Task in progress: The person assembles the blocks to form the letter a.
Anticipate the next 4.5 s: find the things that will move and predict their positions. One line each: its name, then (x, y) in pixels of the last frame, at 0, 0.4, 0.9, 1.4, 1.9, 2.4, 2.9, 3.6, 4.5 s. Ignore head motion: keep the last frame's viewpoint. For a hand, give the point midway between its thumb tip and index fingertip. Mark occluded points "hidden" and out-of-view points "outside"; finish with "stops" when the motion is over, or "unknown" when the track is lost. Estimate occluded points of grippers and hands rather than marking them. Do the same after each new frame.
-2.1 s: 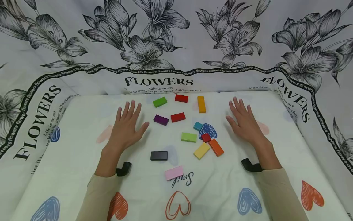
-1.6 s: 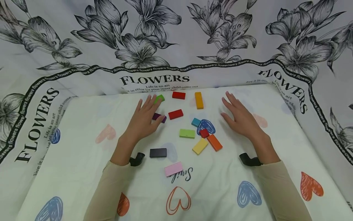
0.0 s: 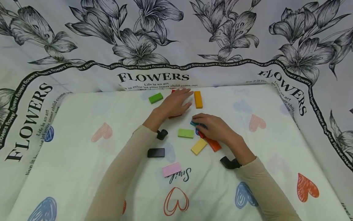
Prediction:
small blue block: (194, 123) (195, 124) (197, 123) (199, 119) (201, 114) stops
left hand: (188, 98) (193, 98) (196, 99) (196, 102) (197, 103) (197, 103) (197, 103) (197, 102) (180, 95)
right hand: (190, 125) (192, 126) (195, 126) (196, 122) (198, 115) (198, 115) (200, 118) (199, 115) (194, 110)

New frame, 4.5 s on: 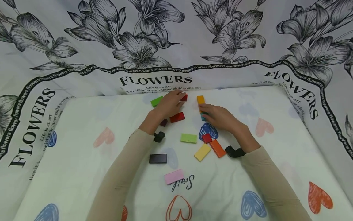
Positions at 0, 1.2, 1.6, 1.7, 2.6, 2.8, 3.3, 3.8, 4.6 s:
red rectangular block: (183, 98) (182, 98) (183, 97) (184, 97) (188, 97) (191, 98) (194, 98) (194, 98) (192, 99)
left hand: (182, 98) (180, 98) (181, 97) (181, 98) (186, 97) (188, 98) stops

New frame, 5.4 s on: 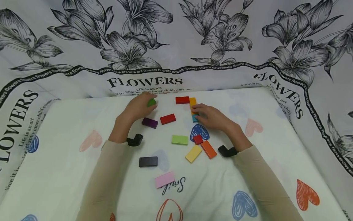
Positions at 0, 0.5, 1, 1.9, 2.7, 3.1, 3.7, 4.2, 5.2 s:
green block: (150, 103) (150, 103) (148, 103) (152, 103) (166, 101) stops
left hand: (152, 102) (145, 101) (141, 104) (144, 105) (159, 102) (161, 102) stops

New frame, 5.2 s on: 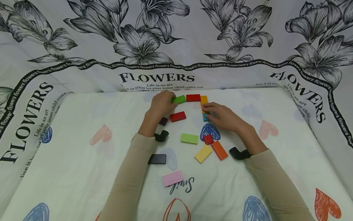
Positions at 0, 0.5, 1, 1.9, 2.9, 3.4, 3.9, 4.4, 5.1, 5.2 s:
left hand: (172, 101) (172, 100) (172, 99) (165, 102) (187, 128) (190, 135) (187, 139) (189, 144) (183, 144) (183, 144)

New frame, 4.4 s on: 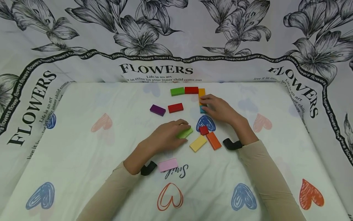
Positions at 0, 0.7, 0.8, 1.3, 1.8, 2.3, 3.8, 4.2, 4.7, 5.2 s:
light green block: (185, 133) (184, 133) (184, 133) (186, 130) (199, 120) (202, 118) stops
left hand: (185, 135) (180, 135) (179, 135) (182, 132) (194, 122) (198, 120) (200, 125) (200, 124) (200, 124) (190, 120)

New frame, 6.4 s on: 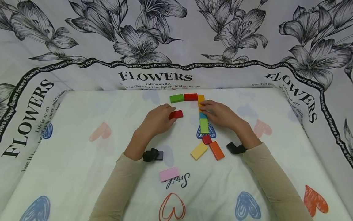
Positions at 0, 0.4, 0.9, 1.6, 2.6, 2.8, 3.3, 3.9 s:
red rectangular block: (176, 115) (176, 115) (175, 115) (176, 115) (175, 114) (175, 115) (180, 116) (189, 115)
left hand: (171, 115) (170, 116) (168, 116) (167, 117) (166, 116) (166, 116) (170, 117) (181, 115)

